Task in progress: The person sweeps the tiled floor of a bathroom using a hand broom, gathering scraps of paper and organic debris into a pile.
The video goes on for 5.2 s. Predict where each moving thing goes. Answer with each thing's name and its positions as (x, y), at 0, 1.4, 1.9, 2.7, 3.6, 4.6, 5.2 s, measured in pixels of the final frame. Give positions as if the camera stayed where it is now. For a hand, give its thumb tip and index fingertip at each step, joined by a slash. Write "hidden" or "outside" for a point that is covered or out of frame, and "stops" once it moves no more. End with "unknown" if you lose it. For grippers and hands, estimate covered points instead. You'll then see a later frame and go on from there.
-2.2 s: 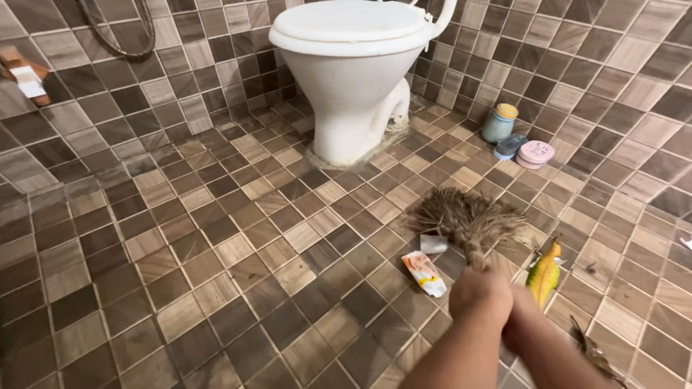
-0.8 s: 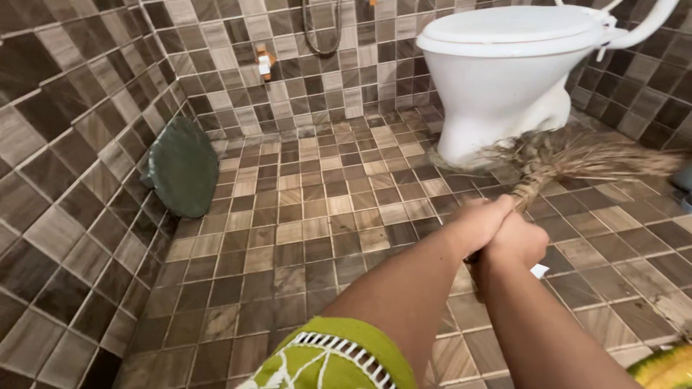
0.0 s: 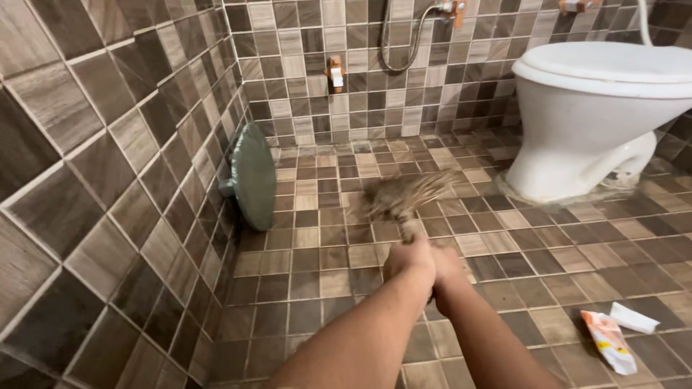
straw hand broom: (403, 207) (529, 283) (506, 275) (619, 323) outside (620, 298) outside
orange and white wrapper: (609, 340) (609, 340) (609, 340) (640, 374) (632, 374) (640, 370) (640, 370)
folded white paper piece: (634, 318) (634, 318) (634, 318) (669, 353) hidden outside outside
left hand: (420, 236)/(416, 256) (520, 314)/(506, 328) (530, 331)/(518, 342) (619, 367)/(588, 365) outside (631, 354)/(608, 361) outside
right hand: (413, 251)/(410, 266) (515, 332)/(506, 347) (533, 344)/(518, 356) (617, 378)/(602, 381) outside (606, 358)/(595, 373) outside

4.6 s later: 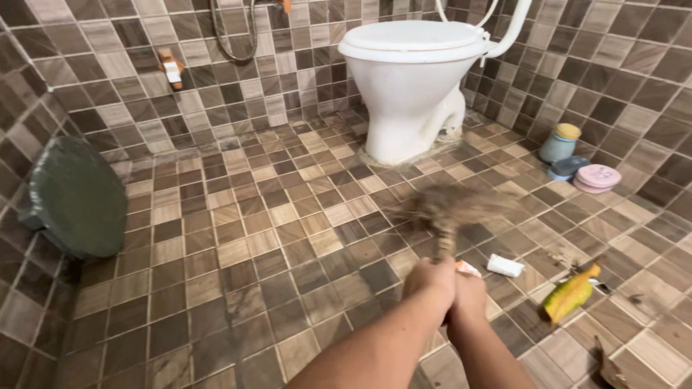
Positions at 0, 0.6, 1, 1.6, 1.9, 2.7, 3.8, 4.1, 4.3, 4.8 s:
straw hand broom: (446, 218) (517, 250) (427, 235) (402, 216) (451, 239) (287, 240) (430, 239) (367, 233) (426, 239) (532, 225)
yellow-green leaf: (570, 295) (589, 306) (587, 321) (626, 340) stops
left hand: (450, 260)/(441, 271) (504, 276)/(485, 288) (449, 280)/(439, 291) (425, 263)/(422, 274) (455, 278)/(447, 295) (333, 282)/(329, 296) (416, 270)/(405, 283) (399, 273)/(392, 284) (445, 290)/(431, 297) (515, 245)/(522, 262)
right hand: (443, 269)/(439, 283) (491, 281)/(493, 302) (446, 292)/(439, 301) (420, 275)/(415, 280) (460, 292)/(453, 309) (340, 293)/(338, 303) (414, 279)/(416, 294) (399, 288)/(391, 296) (442, 300)/(434, 312) (509, 252)/(506, 267)

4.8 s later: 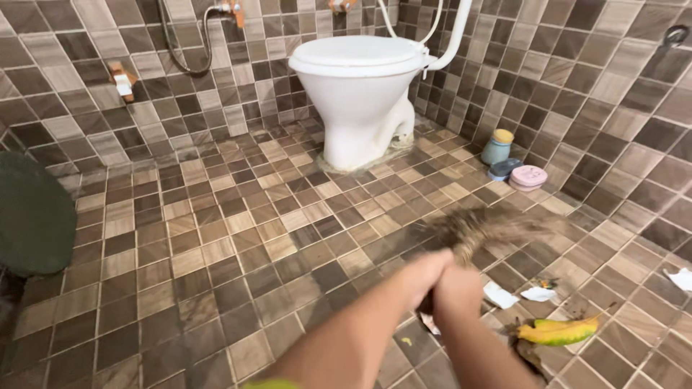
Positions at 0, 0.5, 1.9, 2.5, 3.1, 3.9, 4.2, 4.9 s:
straw hand broom: (471, 236) (479, 206) (527, 218) (572, 206) (599, 214) (588, 192) (570, 193) (592, 212)
left hand: (456, 256)/(464, 272) (480, 213)/(478, 234) (520, 240)/(511, 261) (569, 229)/(559, 259) (585, 236)/(558, 244) (571, 225)/(555, 237) (548, 216)/(532, 230) (560, 230)/(551, 250)
right hand: (451, 263)/(451, 277) (468, 218)/(456, 229) (530, 273)/(525, 283) (580, 264)/(572, 278) (574, 245)/(559, 259) (564, 243)/(556, 252) (554, 246)/(547, 250) (587, 273)/(577, 276)

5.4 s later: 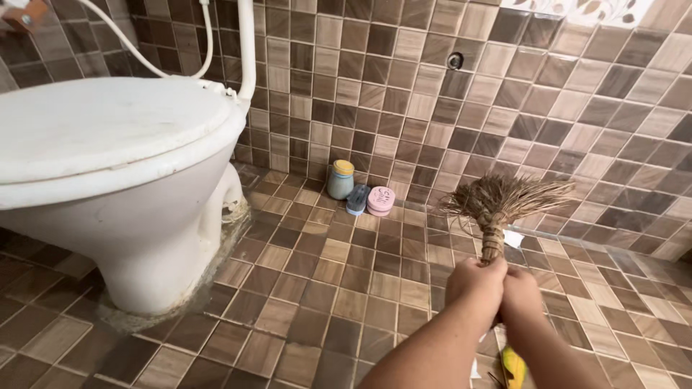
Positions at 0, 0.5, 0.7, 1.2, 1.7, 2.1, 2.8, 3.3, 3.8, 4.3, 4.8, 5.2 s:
straw hand broom: (494, 214) (526, 218) (522, 211) (487, 195) (456, 201) (457, 215) (505, 214) (503, 224) (483, 210) (441, 217) (507, 242) (488, 251)
torn white paper piece: (514, 238) (514, 238) (514, 238) (514, 238) (514, 238) (514, 238) (514, 238) (514, 238) (514, 238) (514, 238) (532, 257) (553, 280)
left hand: (503, 257)/(490, 271) (530, 255)/(510, 265) (524, 254)/(505, 264) (488, 241)/(478, 252) (447, 238)/(442, 254) (451, 245)/(446, 265) (498, 258)/(490, 272) (501, 259)/(486, 272) (482, 237)/(471, 251) (450, 237)/(440, 252) (476, 255)/(469, 267) (474, 274)/(465, 283)
right hand: (493, 270)/(484, 273) (504, 258)/(495, 262) (504, 260)/(493, 262) (488, 258)/(483, 259) (464, 260)/(460, 260) (471, 278)/(467, 282) (493, 277)/(486, 280) (487, 270)/(475, 277) (475, 255)/(472, 261) (455, 254)/(450, 260) (481, 283)/(476, 285) (479, 293)/(482, 292)

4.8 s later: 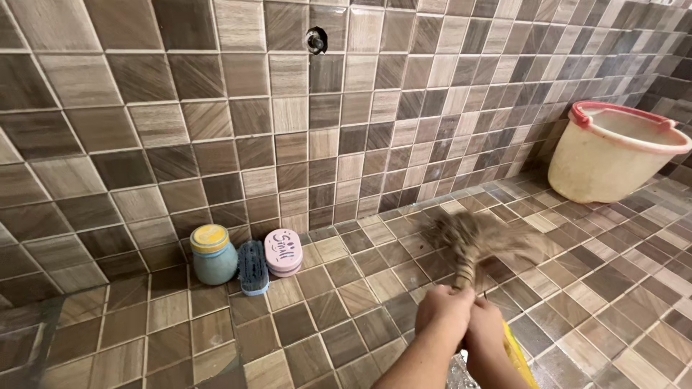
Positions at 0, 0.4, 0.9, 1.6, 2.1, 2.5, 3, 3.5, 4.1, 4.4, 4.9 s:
straw hand broom: (471, 246) (445, 258) (394, 251) (411, 260) (462, 236) (508, 291) (458, 269) (423, 264) (537, 250) (582, 268) (576, 302)
torn white paper piece: (481, 246) (529, 266) (656, 357) stops
left hand: (469, 289)/(459, 300) (464, 303)/(450, 312) (437, 297)/(423, 303) (460, 311)/(444, 316) (470, 302)/(465, 312) (491, 314)/(480, 329) (485, 320)/(475, 327) (470, 307)/(466, 315) (569, 310)/(556, 321) (611, 315)/(587, 328) (592, 321)/(556, 333)
right hand: (461, 300)/(452, 301) (457, 307)/(452, 300) (432, 309)/(422, 312) (457, 322)/(447, 325) (469, 311)/(461, 311) (490, 332)/(486, 341) (485, 336)/(475, 345) (472, 320)/(461, 329) (555, 327)/(544, 329) (582, 330)/(569, 336) (572, 340)/(564, 353)

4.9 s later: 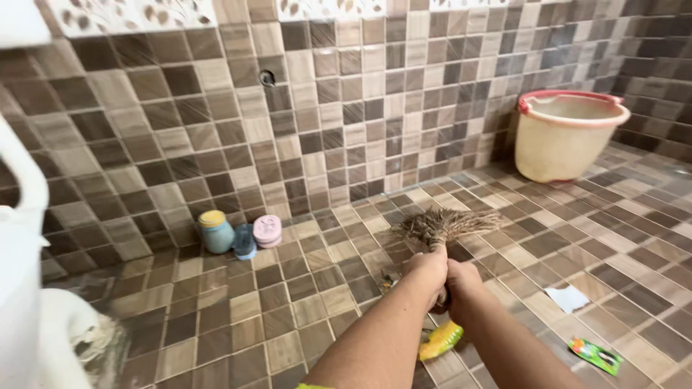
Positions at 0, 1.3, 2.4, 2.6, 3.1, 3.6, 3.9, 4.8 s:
straw hand broom: (438, 232) (391, 261) (396, 293) (438, 288) (393, 288) (327, 292) (425, 296) (349, 265)
small white paper scrap: (381, 288) (381, 288) (422, 305) (434, 310) (413, 312) stops
left hand: (441, 243)/(433, 261) (385, 302)/(388, 311) (399, 341)/(401, 354) (416, 334)/(417, 342) (405, 336)/(398, 347) (367, 338)/(363, 342) (408, 331)/(408, 345) (368, 327)/(371, 332)
right hand: (434, 260)/(430, 271) (414, 327)/(415, 324) (423, 363)/(426, 364) (432, 349)/(437, 348) (422, 352)/(423, 354) (387, 346)/(382, 346) (419, 347)/(426, 352) (384, 339)/(385, 334)

